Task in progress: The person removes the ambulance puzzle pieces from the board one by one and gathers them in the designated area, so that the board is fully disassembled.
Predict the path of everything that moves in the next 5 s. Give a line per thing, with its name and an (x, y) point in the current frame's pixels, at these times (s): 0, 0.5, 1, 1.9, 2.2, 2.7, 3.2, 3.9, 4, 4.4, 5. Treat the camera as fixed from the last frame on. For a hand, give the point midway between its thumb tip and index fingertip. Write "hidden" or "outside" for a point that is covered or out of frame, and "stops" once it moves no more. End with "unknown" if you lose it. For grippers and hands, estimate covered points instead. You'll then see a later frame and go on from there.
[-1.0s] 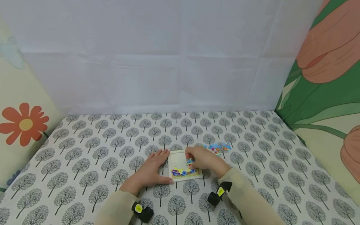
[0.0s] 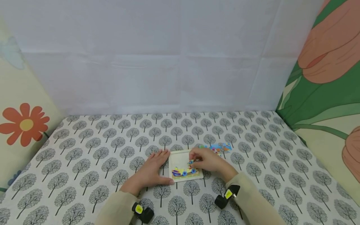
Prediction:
ambulance puzzle piece with blue windows: (192, 162) (200, 157) (217, 156) (230, 157) stops
right hand: (179, 162) (188, 154) (203, 152) (217, 153) (219, 154) (221, 144) (204, 145) (175, 162) (172, 164) (164, 170) (164, 172)

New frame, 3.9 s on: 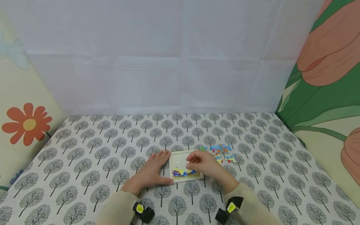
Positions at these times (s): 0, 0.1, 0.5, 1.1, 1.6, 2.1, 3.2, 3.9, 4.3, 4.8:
puzzle corner piece with purple stripe: (177, 174) (177, 174) (177, 173) (176, 173) (176, 173) (177, 172) (188, 171) (207, 171) stops
right hand: (175, 162) (172, 165) (165, 171) (165, 172) (165, 172) (165, 171) (176, 165) (193, 165) (194, 167) (195, 168)

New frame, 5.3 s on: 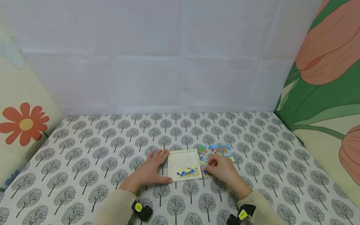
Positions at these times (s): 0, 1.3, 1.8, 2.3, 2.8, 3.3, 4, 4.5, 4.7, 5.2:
puzzle edge piece with blue wheel: (184, 173) (183, 173) (182, 172) (183, 171) (183, 171) (182, 168) (189, 165) (205, 162) (211, 164) (219, 168)
right hand: (195, 165) (170, 170) (170, 173) (170, 172) (170, 171) (171, 167) (177, 161) (195, 160) (200, 161) (207, 163)

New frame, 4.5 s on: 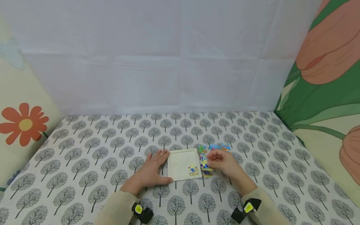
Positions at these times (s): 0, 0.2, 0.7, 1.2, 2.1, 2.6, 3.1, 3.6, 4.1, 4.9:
puzzle edge piece with blue wheel: (205, 162) (211, 164) (219, 168) (218, 169) stops
right hand: (195, 160) (200, 161) (206, 163) (206, 165) (199, 158) (183, 163) (178, 169) stops

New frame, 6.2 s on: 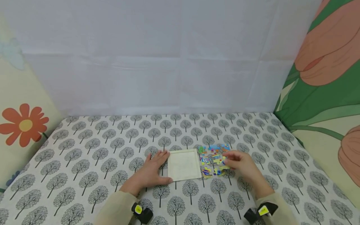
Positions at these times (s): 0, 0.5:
puzzle corner piece with blue wheel: (226, 162) (233, 167)
right hand: (211, 157) (218, 161)

